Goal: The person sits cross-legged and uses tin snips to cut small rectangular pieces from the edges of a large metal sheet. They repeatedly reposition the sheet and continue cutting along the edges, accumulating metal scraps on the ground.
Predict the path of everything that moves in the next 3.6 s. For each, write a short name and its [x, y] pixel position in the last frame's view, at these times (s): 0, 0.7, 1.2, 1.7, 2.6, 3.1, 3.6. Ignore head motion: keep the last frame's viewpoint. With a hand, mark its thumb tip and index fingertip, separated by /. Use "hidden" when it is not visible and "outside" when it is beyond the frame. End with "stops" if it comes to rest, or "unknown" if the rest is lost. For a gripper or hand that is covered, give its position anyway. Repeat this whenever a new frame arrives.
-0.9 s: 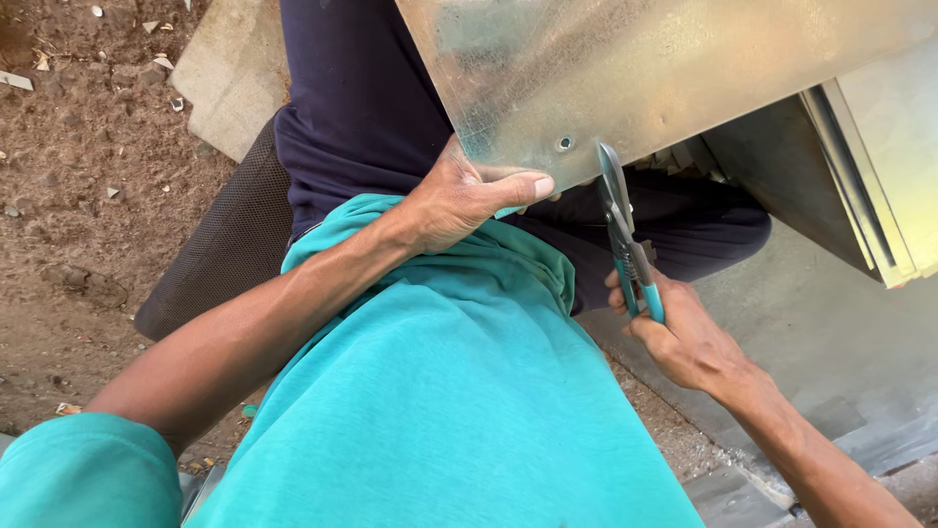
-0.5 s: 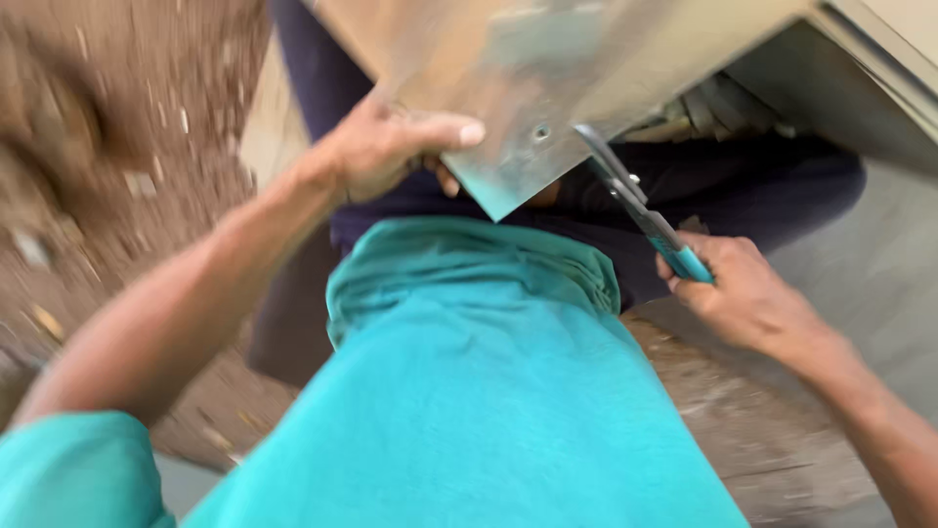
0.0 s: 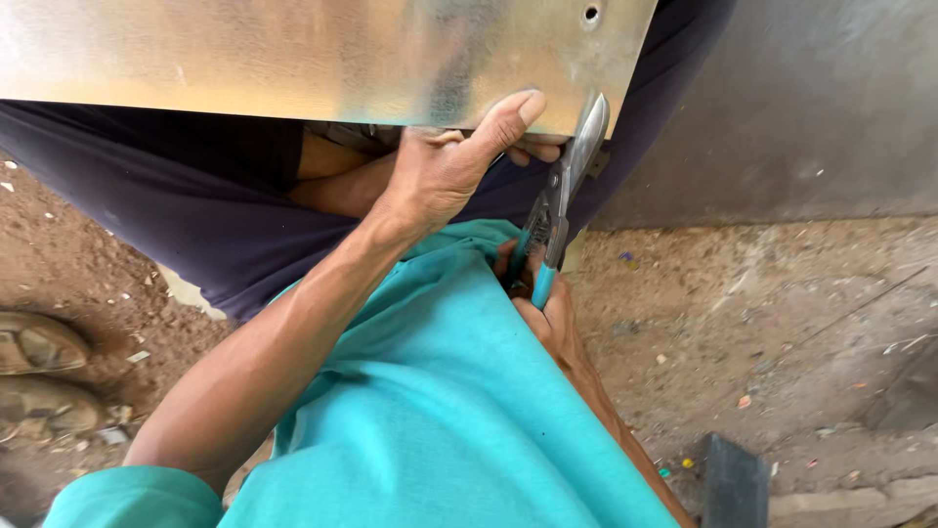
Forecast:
large shiny metal sheet: [337, 51] [362, 51] [320, 22] outside outside outside outside
teal-handled tin snips: [558, 205] [557, 195] [572, 171] [590, 218] [564, 232] [627, 210] [657, 195]
small rectangular metal strip: hidden hidden [630, 75] [652, 71] [622, 135] [607, 169] [607, 169]
left hand: [528, 113]/[541, 97] [527, 134]/[528, 126] [533, 150]/[535, 150] [630, 74]/[659, 76] [574, 113]/[580, 76] [668, 109]/[667, 93] [701, 131]/[695, 119]
right hand: [516, 306]/[505, 263] [506, 273]/[502, 260] [526, 242]/[518, 228] [574, 293]/[568, 294] [562, 295]/[559, 290] [569, 286]/[561, 242] [587, 268]/[574, 239]

